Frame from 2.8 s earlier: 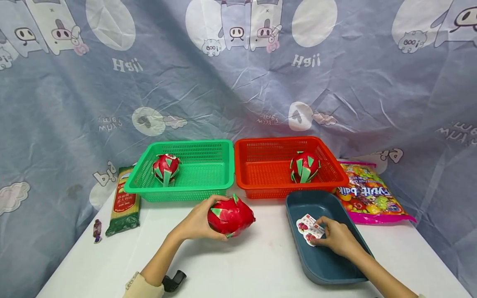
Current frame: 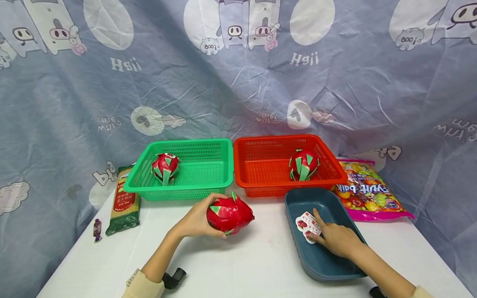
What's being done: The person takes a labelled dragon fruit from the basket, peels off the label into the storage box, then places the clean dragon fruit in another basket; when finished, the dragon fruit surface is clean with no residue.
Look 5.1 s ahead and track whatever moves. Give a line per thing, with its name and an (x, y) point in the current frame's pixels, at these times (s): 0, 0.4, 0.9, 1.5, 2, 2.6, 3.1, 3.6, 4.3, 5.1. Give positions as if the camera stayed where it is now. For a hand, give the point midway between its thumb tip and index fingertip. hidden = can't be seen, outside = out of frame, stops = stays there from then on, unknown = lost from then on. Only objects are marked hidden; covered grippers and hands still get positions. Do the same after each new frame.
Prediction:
red dragon fruit: (229, 214) (229, 215) (230, 215) (229, 215) (231, 215) (260, 166) (273, 135) (273, 158) (276, 163) (277, 161)
right hand: (317, 225) (317, 234) (316, 231) (318, 225) (328, 215) (338, 170) stops

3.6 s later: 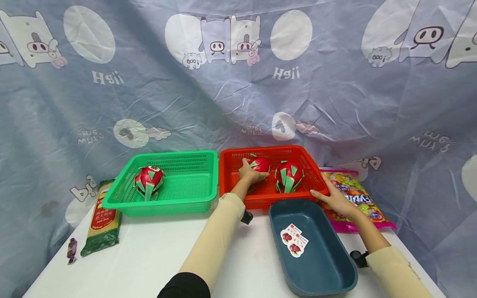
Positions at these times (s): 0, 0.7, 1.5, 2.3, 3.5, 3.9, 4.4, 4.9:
left hand: (264, 166) (264, 172) (261, 163) (116, 190) (119, 196) stops
right hand: (323, 182) (323, 181) (323, 182) (317, 182) (161, 154) (152, 165) (151, 176) (153, 175)

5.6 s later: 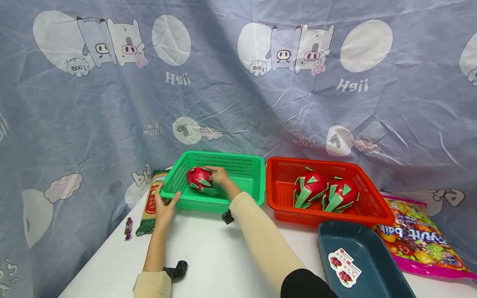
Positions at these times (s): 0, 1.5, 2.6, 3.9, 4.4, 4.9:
red dragon fruit: (200, 178) (207, 164) (268, 262) (264, 258) (269, 260) (264, 251)
white fruit label sticker: (198, 168) (204, 153) (261, 241) (267, 240) (277, 250) (275, 246)
left hand: (175, 188) (175, 187) (165, 186) (270, 245) (275, 249) (274, 243)
right hand: (213, 173) (213, 160) (273, 257) outside (285, 258) (280, 254)

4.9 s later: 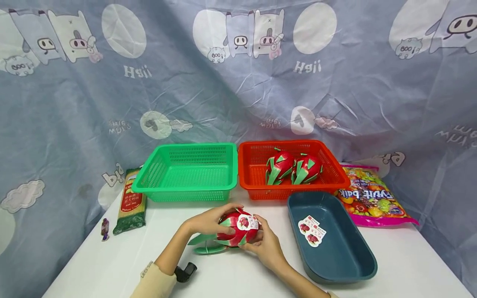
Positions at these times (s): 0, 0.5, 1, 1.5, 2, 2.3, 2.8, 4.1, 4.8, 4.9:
red dragon fruit: (236, 229) (233, 230) (233, 230) (236, 229) (236, 227) (237, 227) (237, 225) (233, 220) stops
white fruit label sticker: (247, 223) (245, 226) (243, 230) (246, 230) (243, 228) (243, 228) (242, 230) (319, 239) stops
left hand: (245, 220) (241, 230) (239, 230) (241, 231) (240, 228) (240, 227) (240, 225) (238, 220) (238, 221) unknown
right hand: (252, 230) (257, 228) (256, 227) (261, 225) (259, 229) (258, 230) (258, 233) (324, 238) stops

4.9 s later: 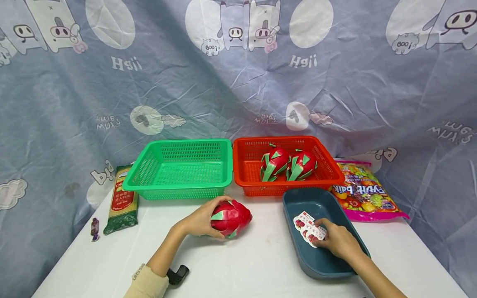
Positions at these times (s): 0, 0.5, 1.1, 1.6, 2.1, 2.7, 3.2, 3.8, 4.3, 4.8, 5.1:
red dragon fruit: (230, 218) (230, 217) (230, 217) (229, 217) (230, 217) (230, 217) (229, 215) (229, 216) (229, 217) (254, 149) (261, 138)
right hand: (320, 235) (320, 234) (318, 234) (318, 234) (320, 228) (320, 229) (326, 232) (341, 156) (338, 168) stops

